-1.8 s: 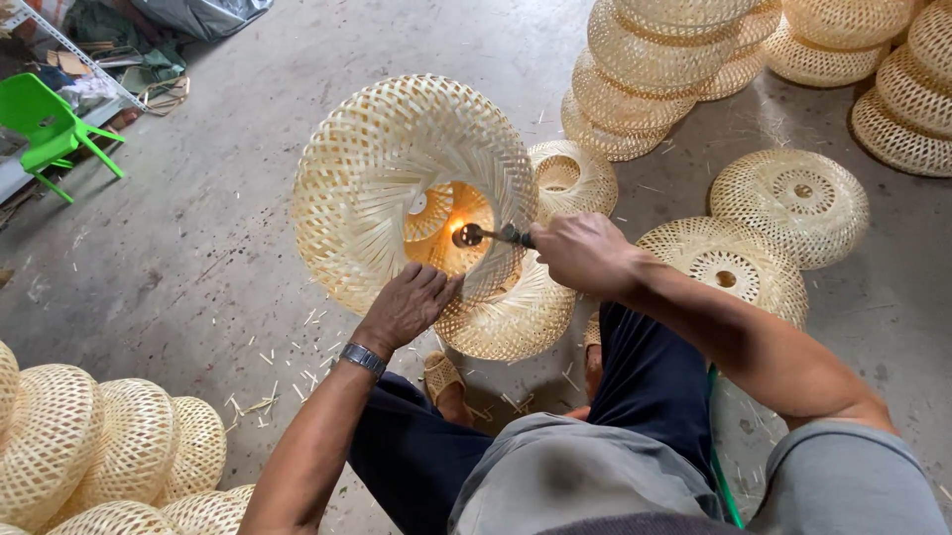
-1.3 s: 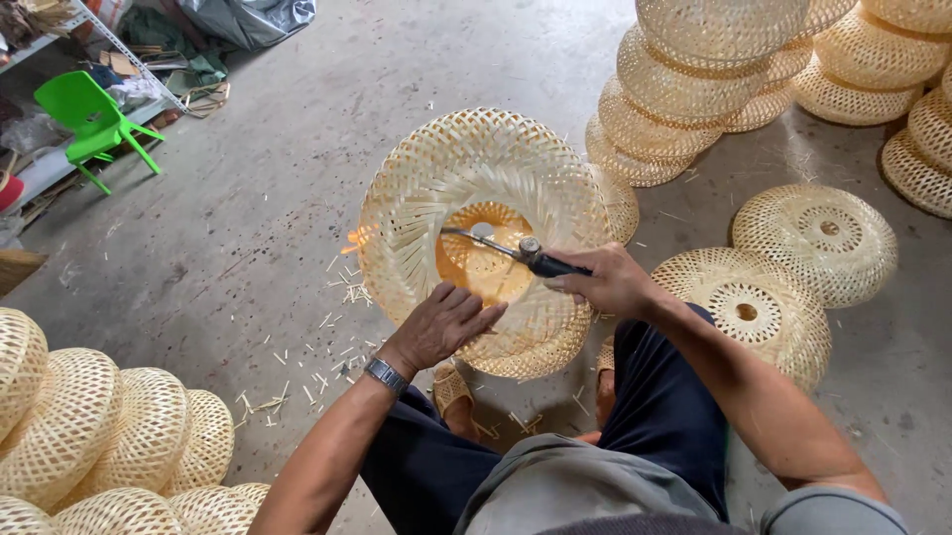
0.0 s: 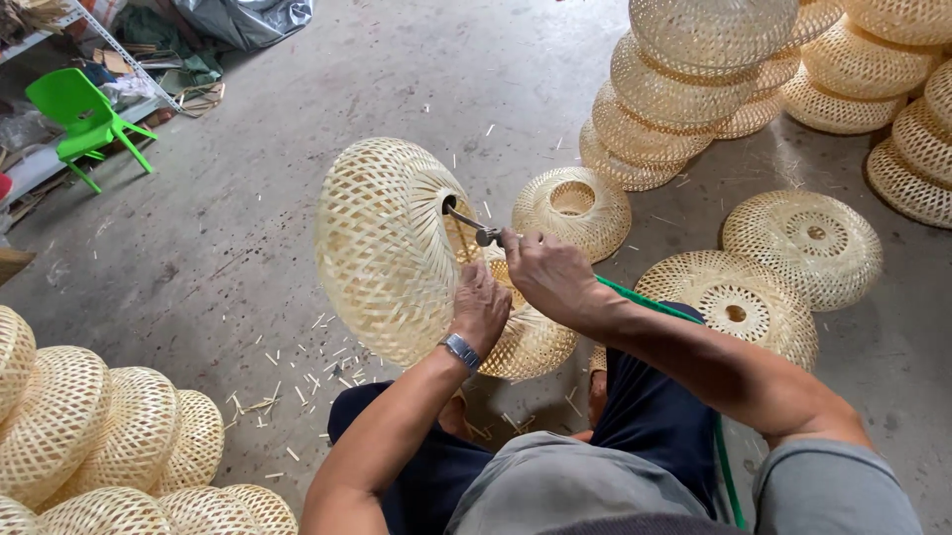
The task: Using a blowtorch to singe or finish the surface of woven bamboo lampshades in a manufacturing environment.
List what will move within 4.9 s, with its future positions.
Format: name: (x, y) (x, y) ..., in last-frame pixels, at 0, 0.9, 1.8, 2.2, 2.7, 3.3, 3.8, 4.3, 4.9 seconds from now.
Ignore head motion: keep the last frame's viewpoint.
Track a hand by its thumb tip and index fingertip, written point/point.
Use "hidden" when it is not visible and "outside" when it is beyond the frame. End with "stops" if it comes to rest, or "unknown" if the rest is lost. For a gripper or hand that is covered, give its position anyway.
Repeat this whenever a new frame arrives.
woven bamboo lampshade: (397, 250) (391, 220) (453, 223) (498, 222) (496, 222) (466, 235) (481, 242) (415, 236) (445, 230)
gas blowtorch with green hose: (485, 235) (479, 211) (505, 265) (526, 267) (555, 259) (546, 269) (513, 241) (511, 224) (513, 243)
left hand: (500, 298)/(492, 293) (452, 302)/(443, 301) (443, 307)/(455, 282) (456, 317)/(465, 298) (462, 312)/(471, 292) (470, 310)/(474, 294) (494, 316)/(515, 292) (504, 296)/(497, 285) (463, 320)/(479, 298)
right hand: (524, 257)/(516, 227) (512, 232)/(516, 233) (536, 287)/(535, 273) (559, 288)/(542, 260) (583, 291)/(577, 262) (582, 290)/(574, 267) (545, 275)/(537, 239) (546, 242)/(545, 226) (537, 278)/(525, 251)

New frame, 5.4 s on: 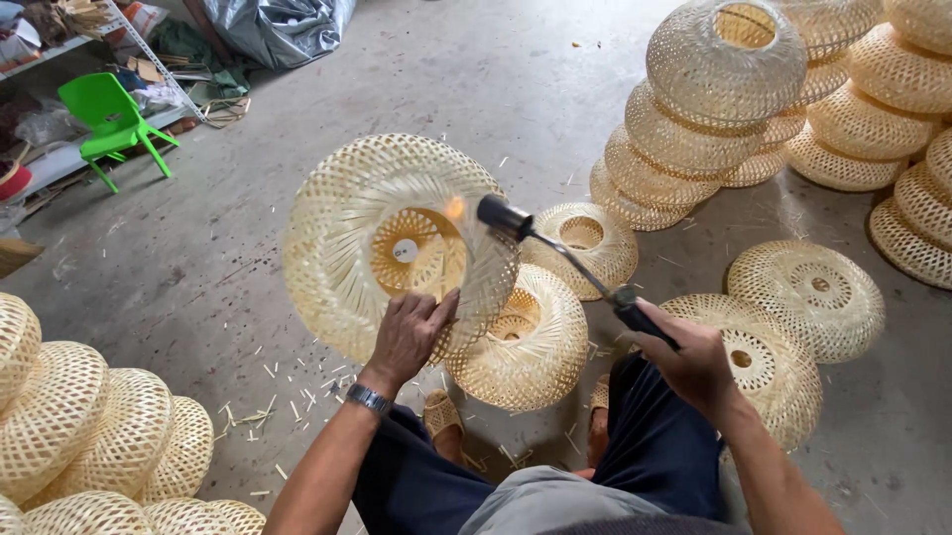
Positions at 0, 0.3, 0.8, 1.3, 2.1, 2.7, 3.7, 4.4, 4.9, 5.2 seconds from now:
woven bamboo lampshade: (402, 248) (392, 271) (385, 275) (361, 252) (339, 233) (335, 248) (312, 228) (333, 240) (336, 251) (339, 272)
gas blowtorch with green hose: (602, 288) (592, 331) (578, 348) (555, 343) (557, 338) (551, 339) (556, 326) (546, 345) (549, 337) (549, 336)
left hand: (448, 322)/(457, 292) (368, 231)/(386, 229) (323, 246)/(341, 232) (286, 250)/(312, 223) (283, 261)/(299, 229) (269, 268)/(284, 243) (269, 272)/(284, 245) (272, 276)/(301, 261) (281, 267)/(306, 243) (288, 273)/(298, 247)
right hand: (634, 344)/(637, 303) (637, 378)/(632, 341) (606, 399)/(606, 365) (585, 386)/(588, 363) (589, 378)/(592, 352) (580, 378)/(582, 351) (582, 373)/(585, 347) (577, 381)/(577, 355) stops

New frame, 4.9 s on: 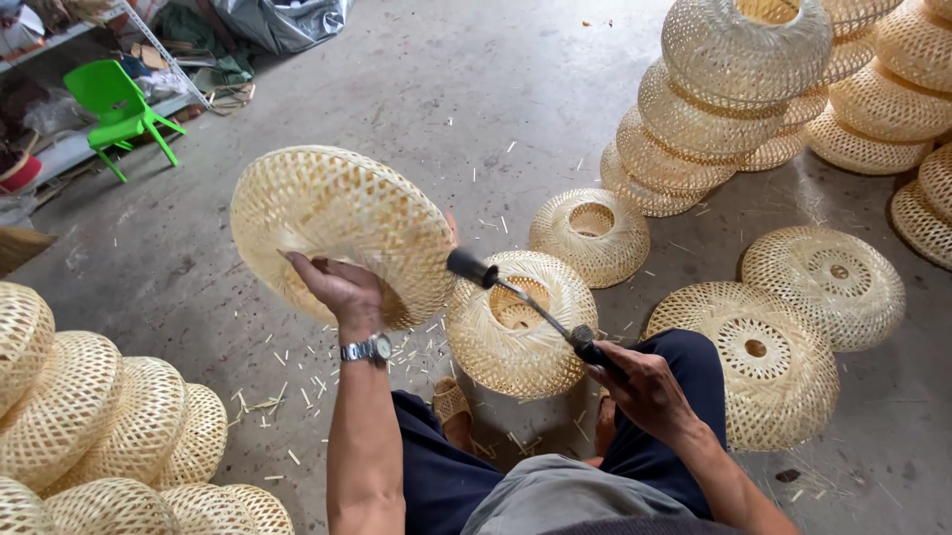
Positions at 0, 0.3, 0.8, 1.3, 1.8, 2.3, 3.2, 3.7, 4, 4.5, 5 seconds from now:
woven bamboo lampshade: (344, 238) (347, 259) (348, 246) (349, 271) (352, 231) (363, 246) (325, 249) (332, 243) (341, 242) (370, 242) (393, 230)
gas blowtorch with green hose: (562, 327) (562, 326) (561, 321) (555, 332) (556, 333) (565, 327) (558, 306) (556, 268) (563, 232) (525, 168) (506, 153)
left hand: (288, 254)/(314, 229) (296, 259)/(306, 233) (296, 263)/(314, 233) (301, 271)/(313, 240) (298, 269)/(327, 263) (315, 269)/(344, 257) (394, 277)/(384, 280) (409, 294)/(396, 300) (414, 307)/(403, 308) (421, 318)/(423, 315) (418, 319)/(418, 314)
right hand: (591, 368)/(591, 341) (590, 366)/(590, 340) (586, 364)/(587, 339) (585, 367)/(585, 342) (589, 372)/(590, 344) (595, 368)/(598, 339) (589, 338)/(587, 311) (594, 301)/(591, 270) (606, 268)/(599, 244) (571, 201)/(579, 190) (562, 188)/(561, 165)

